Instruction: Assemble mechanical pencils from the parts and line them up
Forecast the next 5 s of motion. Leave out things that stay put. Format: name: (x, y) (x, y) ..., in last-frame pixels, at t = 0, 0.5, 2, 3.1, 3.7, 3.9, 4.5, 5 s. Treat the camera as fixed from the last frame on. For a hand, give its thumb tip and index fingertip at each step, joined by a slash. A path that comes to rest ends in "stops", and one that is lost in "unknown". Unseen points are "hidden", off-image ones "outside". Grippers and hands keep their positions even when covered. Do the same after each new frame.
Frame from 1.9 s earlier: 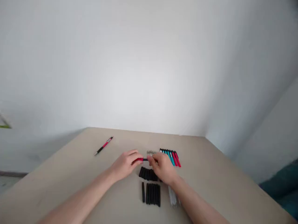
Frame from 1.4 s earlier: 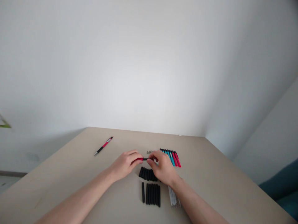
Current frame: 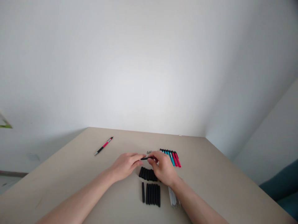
long black pen tube: (148, 158) (149, 157) (141, 183) (138, 195) (142, 198) (143, 198) (143, 195) (143, 195)
small metal spring: hidden hidden hidden hidden (139, 159) (138, 159) (149, 158) (161, 164)
left hand: (142, 162)/(147, 156) (141, 160)/(143, 162) (138, 158)/(136, 167) (138, 159)/(135, 168) (137, 159)/(137, 166) (136, 159)/(138, 165) (138, 159)/(136, 169) (137, 158)/(135, 168)
right hand: (150, 159)/(148, 160) (153, 158)/(149, 158) (146, 177)/(139, 182) (145, 192)/(136, 197) (148, 193)/(140, 201) (147, 192)/(141, 198) (153, 157)/(152, 160) (164, 162)/(162, 164)

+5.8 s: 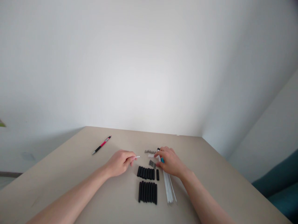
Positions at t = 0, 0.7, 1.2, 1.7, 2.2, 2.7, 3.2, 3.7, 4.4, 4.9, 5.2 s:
red pen barrel with clip: (132, 159) hidden hidden hidden hidden hidden (132, 160) (142, 151) (150, 148) (181, 146) (179, 155)
white pen refill: (137, 157) (138, 160) (143, 159) (155, 160) (180, 182) (173, 186) hidden hidden (174, 186) stops
left hand: (134, 157)/(133, 166) (136, 159)/(137, 165) (137, 159)/(135, 167) (138, 159)/(139, 163) (130, 153)/(135, 155) (130, 152)/(134, 155) (134, 149)/(137, 143) (137, 151)/(140, 151) (140, 157)/(138, 162) stops
right hand: (158, 163)/(155, 158) (161, 173)/(153, 159) (149, 157)/(150, 162) (155, 161)/(156, 166) (180, 178)/(182, 184) (179, 185)/(180, 192) (140, 170)/(141, 165) (151, 152)/(149, 154) (159, 144)/(157, 146) (181, 143)/(177, 144) (177, 148)/(176, 149)

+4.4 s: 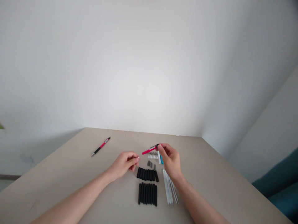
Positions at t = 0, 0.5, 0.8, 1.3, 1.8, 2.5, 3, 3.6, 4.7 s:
red pen barrel with clip: (150, 149) (181, 147) (179, 156) (178, 159) stops
small white plastic pen part: (138, 157) (138, 157) (138, 157) (138, 157) (140, 158) (139, 151) (146, 152) (148, 154) (146, 156)
left hand: (141, 158)/(139, 164) (140, 158)/(139, 163) (140, 158)/(139, 163) (140, 159)/(139, 163) (141, 159)/(141, 163) (138, 152)/(139, 153) (144, 153)/(145, 153) (147, 156)/(149, 152) (107, 143)/(109, 143)
right hand: (159, 146)/(157, 148) (181, 144)/(177, 145) (177, 149)/(176, 150) (177, 150)/(178, 153) (154, 152)/(151, 152) (156, 146)/(154, 149) (161, 145)/(159, 147) (161, 145)/(158, 147) (158, 147)/(156, 150)

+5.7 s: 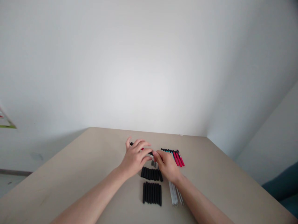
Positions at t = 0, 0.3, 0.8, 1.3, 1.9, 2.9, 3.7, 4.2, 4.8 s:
red pen with black grip: (142, 149) (142, 153) (141, 156) (141, 155) (141, 154) (140, 156) (137, 155) (138, 156) (133, 154)
black rubber grip sleeve: (150, 153) (151, 155) (151, 156) (151, 156) (150, 155) (151, 155) (146, 154) (146, 156) (141, 152)
left hand: (150, 155)/(152, 152) (151, 155)/(150, 160) (148, 158)/(151, 158) (148, 157)/(150, 160) (148, 155)/(149, 160) (148, 157)/(153, 156) (150, 157)/(150, 153) (147, 156)/(149, 156) (144, 153)/(145, 152)
right hand: (154, 152)/(155, 163) (154, 152)/(159, 164) (155, 152)/(157, 164) (154, 152)/(158, 164) (153, 153)/(157, 164) (155, 155)/(156, 161) (157, 153)/(153, 153) (154, 155)/(152, 157) (158, 152)/(156, 155)

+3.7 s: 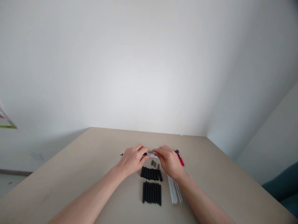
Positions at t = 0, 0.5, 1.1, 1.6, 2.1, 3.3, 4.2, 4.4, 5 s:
red pen with black grip: (136, 154) (136, 155) (132, 153) (131, 153) (134, 153) (143, 153) stops
black rubber grip sleeve: (145, 154) (145, 156) (141, 152) (139, 152) (142, 154) hidden (152, 155) stops
left hand: (149, 156)/(149, 152) (146, 156)/(148, 156) (143, 152)/(144, 152) (142, 152)/(142, 153) (143, 155)/(146, 155) (144, 161)/(156, 145) (149, 156)/(146, 159) (149, 156)/(145, 159) (149, 155)/(143, 158)
right hand: (155, 153)/(151, 152) (153, 154)/(151, 156) (157, 151)/(155, 154) (158, 151)/(155, 154) (157, 152)/(155, 155) (152, 155)/(155, 162) stops

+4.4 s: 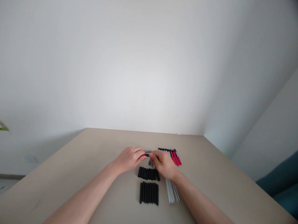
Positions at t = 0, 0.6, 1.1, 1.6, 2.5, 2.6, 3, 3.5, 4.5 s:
red pen with black grip: (141, 155) (141, 154) (140, 155) (139, 155) (137, 155) (136, 155) (135, 154) (139, 159) (135, 164)
black rubber grip sleeve: (148, 155) (148, 155) (149, 155) (149, 155) (150, 156) (150, 156) (151, 152) (148, 155) (157, 174)
left hand: (145, 156)/(141, 159) (145, 156)/(140, 159) (146, 156)/(138, 159) (146, 156)/(137, 159) (146, 160)/(134, 159) (145, 159)/(134, 158) (139, 153)/(144, 148) (144, 159)/(145, 159) (137, 168)/(132, 171)
right hand: (150, 154)/(152, 163) (151, 155)/(151, 163) (151, 155)/(151, 163) (150, 155)/(152, 164) (150, 157)/(149, 160) (151, 157)/(149, 158) (153, 155)/(150, 153) (151, 153)/(149, 152) (164, 167)/(156, 167)

